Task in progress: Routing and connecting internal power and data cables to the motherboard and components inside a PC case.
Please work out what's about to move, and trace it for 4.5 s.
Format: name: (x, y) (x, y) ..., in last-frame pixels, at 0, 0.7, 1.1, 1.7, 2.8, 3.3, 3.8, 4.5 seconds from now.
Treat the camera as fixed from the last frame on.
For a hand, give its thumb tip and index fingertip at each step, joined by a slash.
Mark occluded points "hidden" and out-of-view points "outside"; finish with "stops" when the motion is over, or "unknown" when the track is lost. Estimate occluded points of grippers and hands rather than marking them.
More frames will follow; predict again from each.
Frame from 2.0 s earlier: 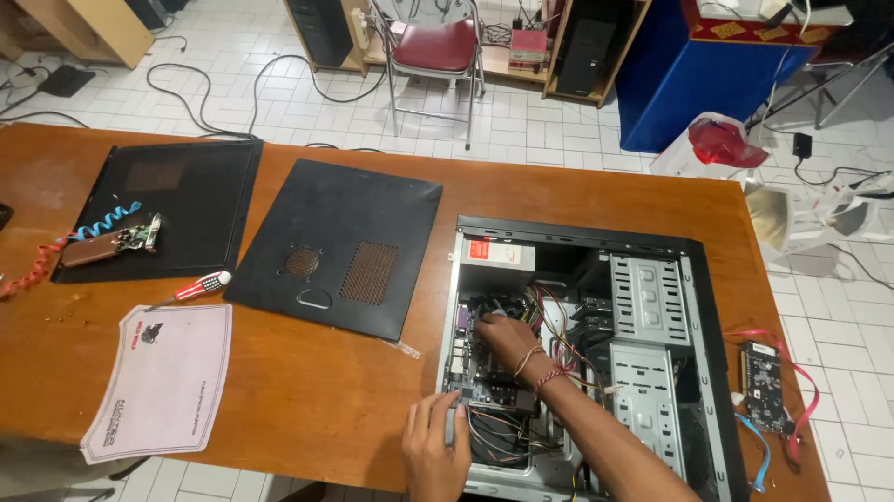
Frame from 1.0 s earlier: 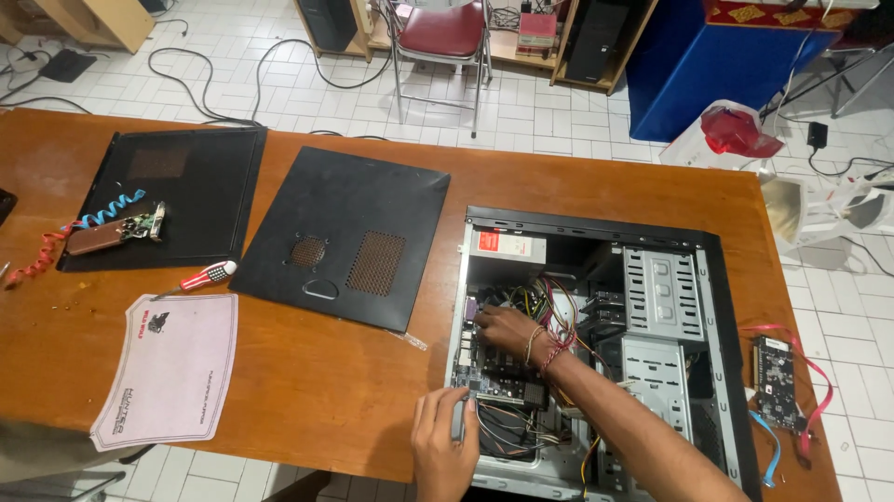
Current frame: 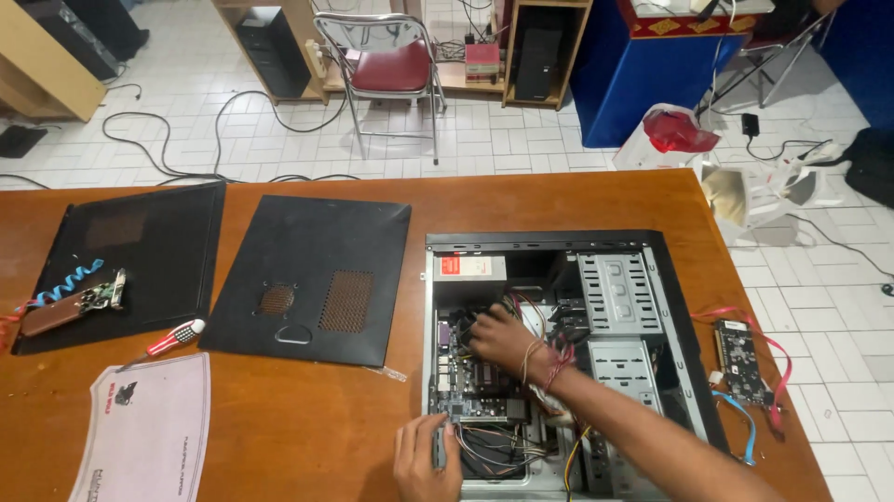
multicolored power cable bundle with large white connector: (525, 318) (525, 318) (525, 318) hidden hidden (522, 335) (520, 354) (522, 370)
left hand: (448, 428)/(445, 418) (474, 441)/(477, 429) (470, 395)/(475, 357) (471, 344)/(455, 319) (471, 344)/(455, 314) (477, 369)/(478, 346) (508, 425)/(500, 402) (520, 422)/(522, 424)
right hand: (495, 352)/(479, 347) (450, 315)/(442, 308) (450, 325)/(440, 313) (514, 334)/(487, 314) (499, 314)/(493, 314) (516, 403)/(532, 398) (509, 393)/(516, 396) (506, 384)/(509, 387)

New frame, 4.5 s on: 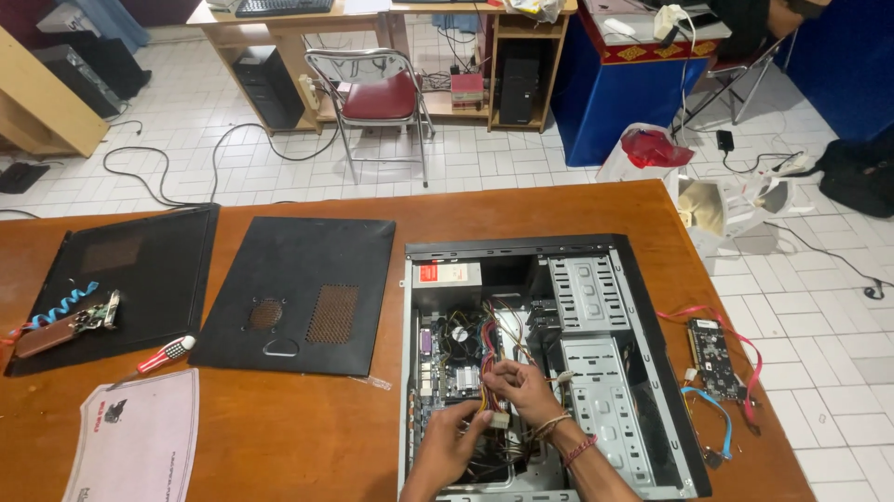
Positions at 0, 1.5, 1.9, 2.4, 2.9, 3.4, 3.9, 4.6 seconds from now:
left hand: (493, 412)/(497, 416) (468, 402)/(461, 395) (477, 410)/(477, 386) (470, 418)/(479, 383) (468, 415)/(481, 388) (459, 415)/(476, 395) (471, 395)/(459, 376) (465, 392)/(459, 371)
right hand: (482, 378)/(485, 382) (492, 371)/(488, 361) (491, 374)/(489, 367) (495, 373)/(489, 367) (491, 370)/(481, 354) (473, 385)/(461, 378) (481, 379)/(484, 376) (481, 377)/(484, 382)

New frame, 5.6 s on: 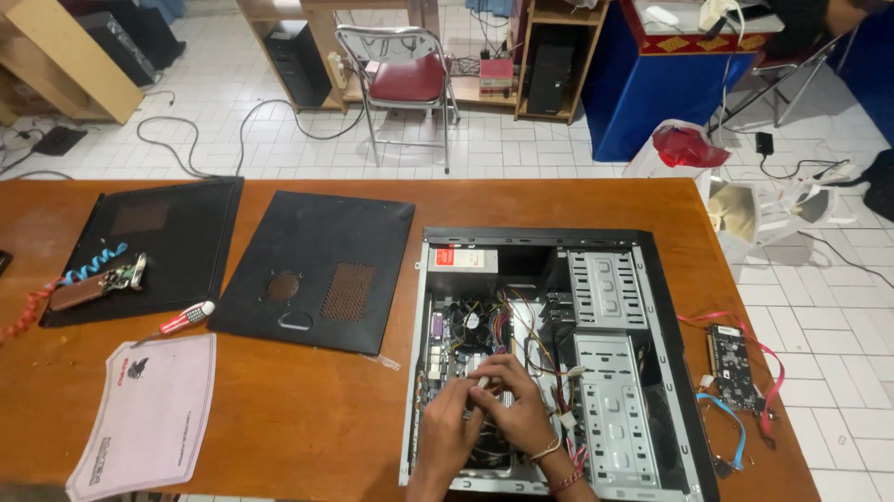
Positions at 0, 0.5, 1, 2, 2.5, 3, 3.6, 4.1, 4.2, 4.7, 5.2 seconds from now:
multicolored power cable bundle with large white connector: (499, 346) (501, 342) (497, 344) (503, 338) (502, 344) (502, 349) (491, 331) (472, 321) stops
left hand: (486, 400)/(480, 385) (481, 394)/(478, 385) (488, 396)/(481, 392) (505, 414)/(501, 397) (512, 415)/(495, 417) (503, 411)/(493, 395) (459, 369)/(468, 358) (448, 360)/(454, 344) (451, 364)/(455, 350) (450, 376)/(452, 370) (450, 375)/(450, 366)
right hand: (471, 390)/(468, 377) (472, 387)/(473, 375) (494, 365)/(491, 343) (491, 357)/(496, 320) (503, 334)/(492, 342) (506, 330)/(493, 340) (488, 335)/(478, 345) (508, 352)/(496, 349) (501, 356)/(491, 354) stops

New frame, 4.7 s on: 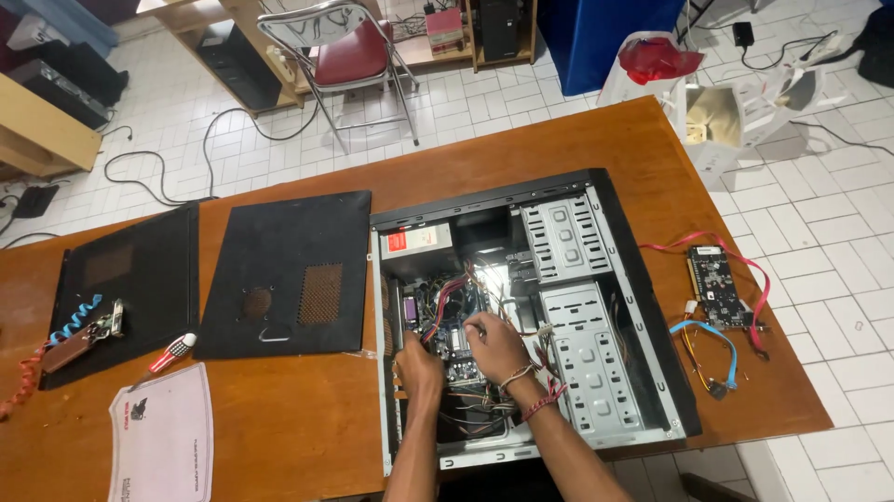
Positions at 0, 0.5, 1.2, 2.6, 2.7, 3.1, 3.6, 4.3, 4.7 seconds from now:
left hand: (428, 357)/(429, 350) (428, 356)/(426, 347) (427, 355)/(425, 346) (427, 354)/(423, 345) (425, 354)/(422, 345) (427, 352)/(422, 346) (424, 353)/(419, 345) (448, 345)/(419, 322) (444, 344)/(421, 322)
right hand: (467, 328)/(462, 326) (465, 331)/(464, 327) (475, 323)/(471, 319) (475, 323)/(471, 321) (476, 323)/(471, 321) (476, 323)/(471, 321) (473, 328)/(470, 326) (460, 363)/(447, 327) (445, 371)/(444, 338)

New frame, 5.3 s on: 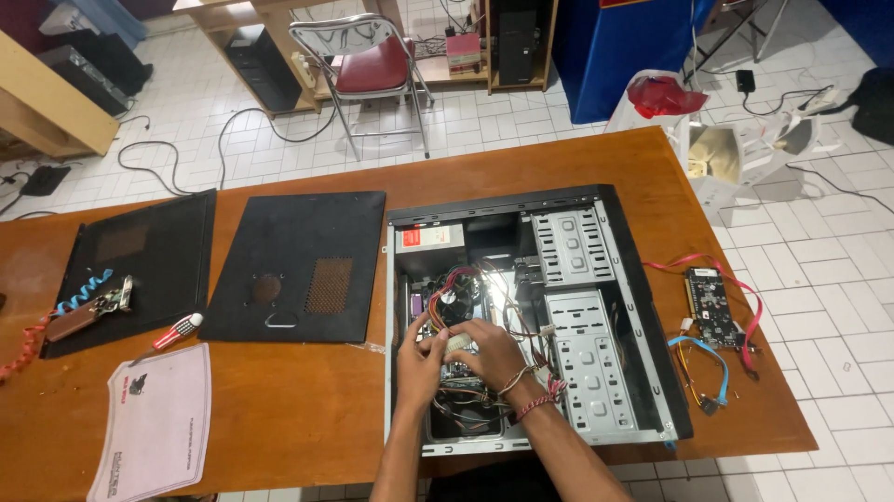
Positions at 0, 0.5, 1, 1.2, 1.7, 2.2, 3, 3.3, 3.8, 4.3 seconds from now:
multicolored power cable bundle with large white connector: (434, 303) (430, 303) (429, 302) (430, 300) (437, 301) (450, 301) (456, 304) stops
left hand: (446, 334)/(429, 315) (416, 329)/(421, 314) (424, 325)/(408, 309) (446, 326)/(419, 318) (447, 336)/(443, 337) (435, 346)/(433, 327) (432, 346)/(431, 330) (428, 344)/(431, 335) stops
right hand: (446, 358)/(450, 335) (443, 354)/(445, 336) (452, 339)/(446, 327) (454, 341)/(450, 327) (452, 367)/(451, 354) (461, 381)/(466, 375) (461, 376)/(464, 370) (460, 378)/(464, 372) (459, 384)/(460, 375) (460, 365)/(462, 357)

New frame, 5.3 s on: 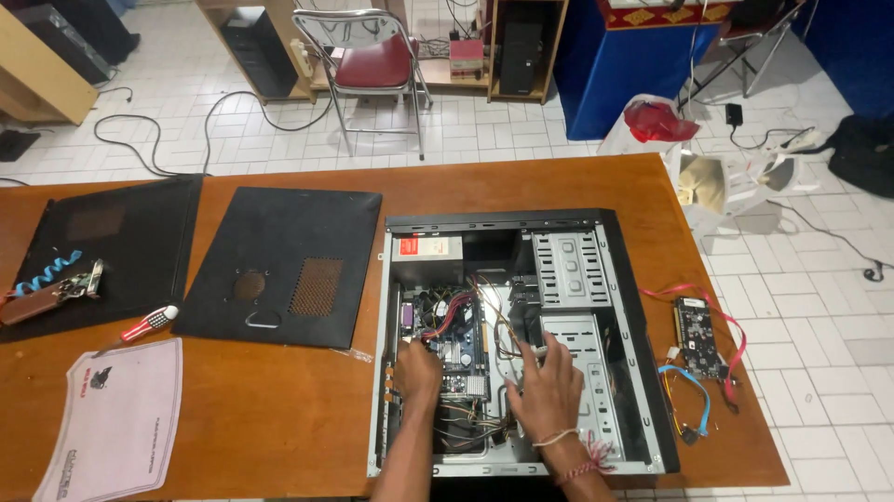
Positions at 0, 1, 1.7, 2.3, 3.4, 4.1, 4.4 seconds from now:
thin power cable with small white connectors: (503, 328) (500, 345) (501, 341) (501, 334) (498, 334) (495, 345) (497, 343)
left hand: (420, 363)/(429, 359) (447, 336)/(438, 316) (442, 334)/(441, 321) (447, 331)/(445, 318) (448, 328)/(448, 324) (450, 335)/(442, 317) (446, 335)/(437, 313)
right hand: (507, 380)/(521, 342) (506, 375)/(506, 373) (504, 374)/(508, 370) (510, 366)/(507, 372) (504, 370)/(513, 384) (500, 381)/(515, 398) (509, 377)/(516, 392)

